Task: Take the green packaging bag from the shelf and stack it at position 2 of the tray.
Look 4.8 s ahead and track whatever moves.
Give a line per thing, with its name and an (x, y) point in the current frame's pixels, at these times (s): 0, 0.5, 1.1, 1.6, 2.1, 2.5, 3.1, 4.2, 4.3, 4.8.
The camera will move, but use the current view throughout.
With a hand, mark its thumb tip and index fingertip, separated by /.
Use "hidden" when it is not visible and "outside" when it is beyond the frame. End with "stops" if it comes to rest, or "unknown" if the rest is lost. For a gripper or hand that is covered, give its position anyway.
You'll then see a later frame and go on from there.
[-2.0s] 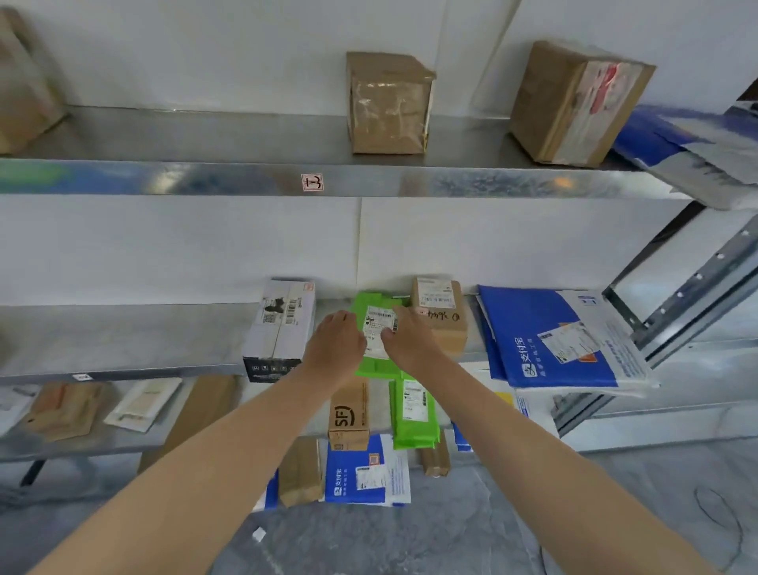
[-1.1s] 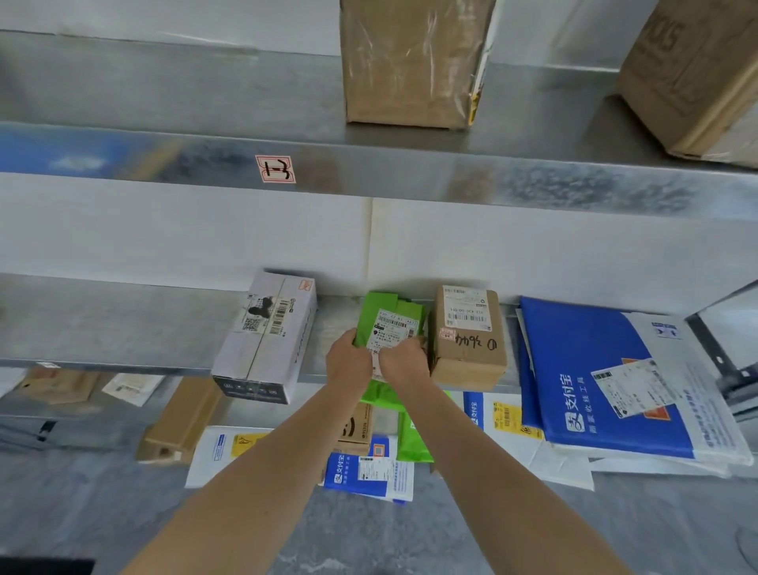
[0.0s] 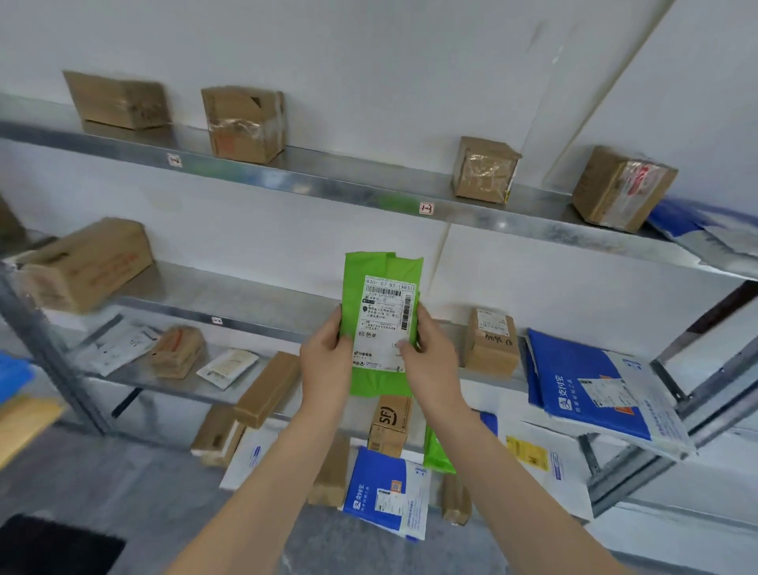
green packaging bags with white label: (381, 324) (137, 469) hidden hidden hidden outside outside hidden hidden hidden
left hand: (358, 329)/(363, 299) (82, 518)/(58, 461) unknown
right hand: (404, 346)/(405, 298) (195, 476)/(182, 407) outside unknown

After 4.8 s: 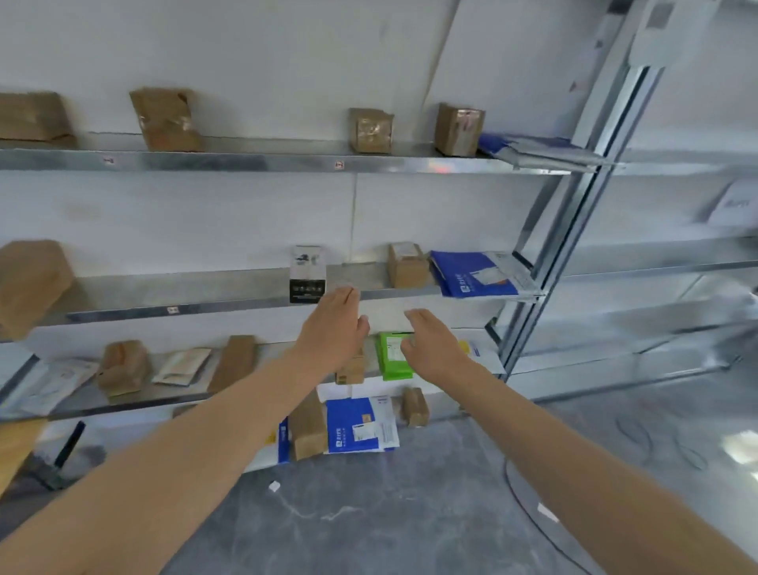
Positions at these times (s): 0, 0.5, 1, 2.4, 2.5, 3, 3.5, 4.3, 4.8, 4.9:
green packaging bags with white label: (394, 354) (394, 354) (394, 354) (404, 350) (408, 346) (427, 345) (424, 297) hidden hidden hidden
left hand: (363, 311)/(357, 288) (404, 324)/(400, 321) (400, 329)/(395, 328) (399, 362)/(391, 351) (399, 356)/(393, 349) (412, 364)/(404, 355) (399, 329)/(386, 312) unknown
right hand: (404, 337)/(407, 313) (443, 329)/(442, 315) (424, 329)/(424, 329) (413, 356)/(412, 346) (416, 355)/(416, 345) (440, 351)/(435, 341) (443, 312)/(433, 286) outside unknown

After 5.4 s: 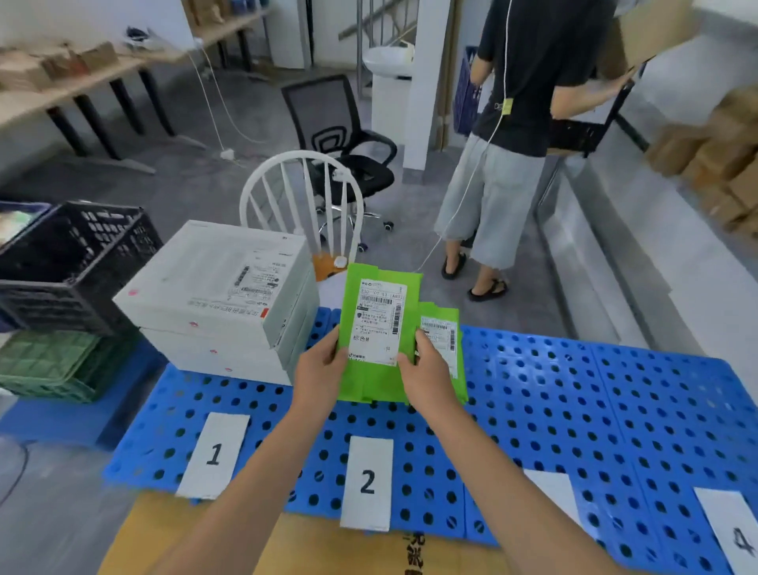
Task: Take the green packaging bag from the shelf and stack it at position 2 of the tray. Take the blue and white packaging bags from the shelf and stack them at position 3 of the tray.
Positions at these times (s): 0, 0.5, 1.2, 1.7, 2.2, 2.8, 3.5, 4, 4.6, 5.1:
green packaging bags with white label: (439, 351) (439, 351) (444, 336) (435, 349) stops
left hand: (347, 347)/(352, 322) (346, 332)/(356, 311) (420, 334)/(410, 325) (440, 299)/(431, 272) outside unknown
right hand: (403, 352)/(418, 325) (393, 335)/(411, 318) (468, 352)/(485, 318) (503, 303)/(521, 288) outside unknown

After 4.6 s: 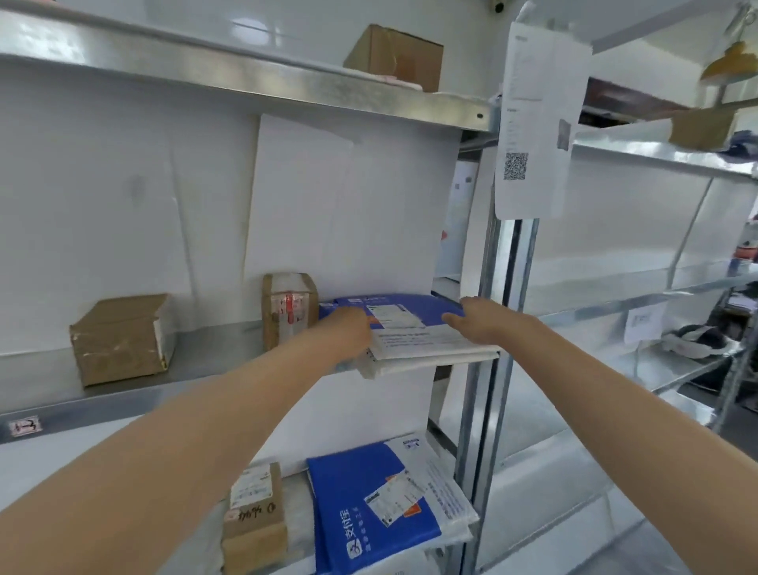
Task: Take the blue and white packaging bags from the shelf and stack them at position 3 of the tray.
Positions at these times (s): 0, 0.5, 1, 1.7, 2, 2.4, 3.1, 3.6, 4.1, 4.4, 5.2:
blue and white packaging bags: (409, 330) (417, 330) (450, 319) (131, 475) hidden hidden hidden hidden hidden hidden hidden
left hand: (358, 325)/(357, 330) (387, 312)/(355, 322) (416, 307)/(392, 295) outside unknown
right hand: (443, 312)/(462, 311) (442, 307)/(456, 326) (474, 298)/(486, 301) (258, 432)/(282, 355) unknown

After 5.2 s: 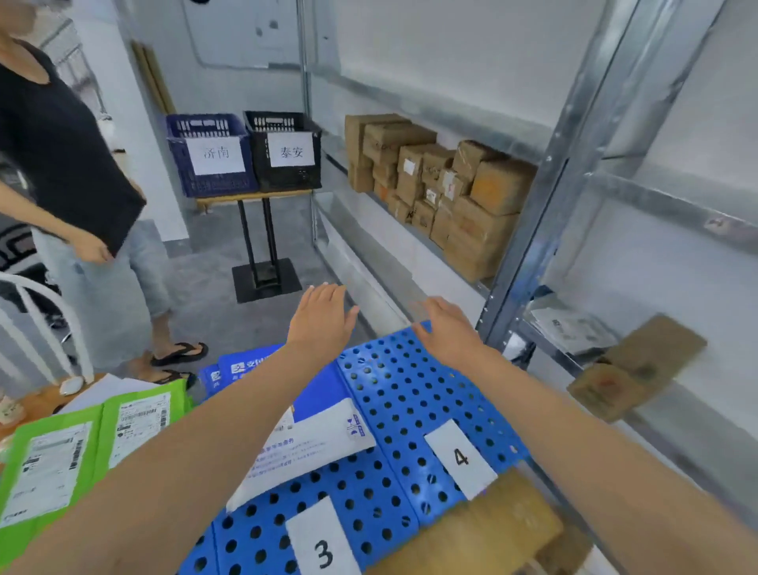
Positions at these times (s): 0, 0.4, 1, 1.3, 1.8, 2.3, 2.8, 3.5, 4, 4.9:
left hand: (353, 305)/(341, 287) (571, 362)/(548, 326) unknown
right hand: (413, 321)/(420, 301) (631, 418)/(641, 378) unknown

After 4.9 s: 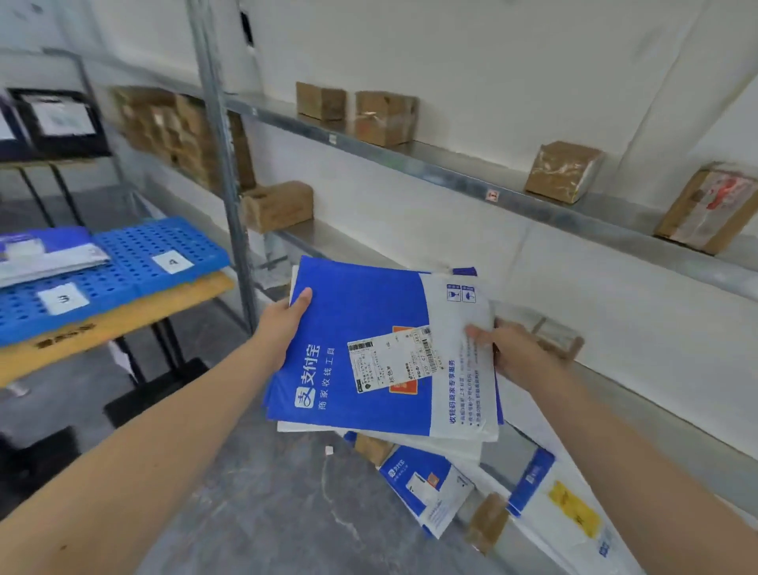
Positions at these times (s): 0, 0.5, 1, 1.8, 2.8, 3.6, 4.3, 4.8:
blue and white packaging bags: (385, 354) (172, 323) (80, 238) (7, 170) (37, 230) (50, 248) stops
left hand: (312, 289)/(317, 307) (27, 279)/(49, 304) outside outside outside outside (102, 159)/(98, 147) (199, 208)/(205, 194)
right hand: (460, 333)/(462, 324) (236, 266)/(240, 269) (143, 200)/(146, 208) (75, 144)/(67, 160) (62, 216)/(65, 218) (81, 212)/(93, 217) (143, 164)/(160, 160) (242, 222)/(267, 219)

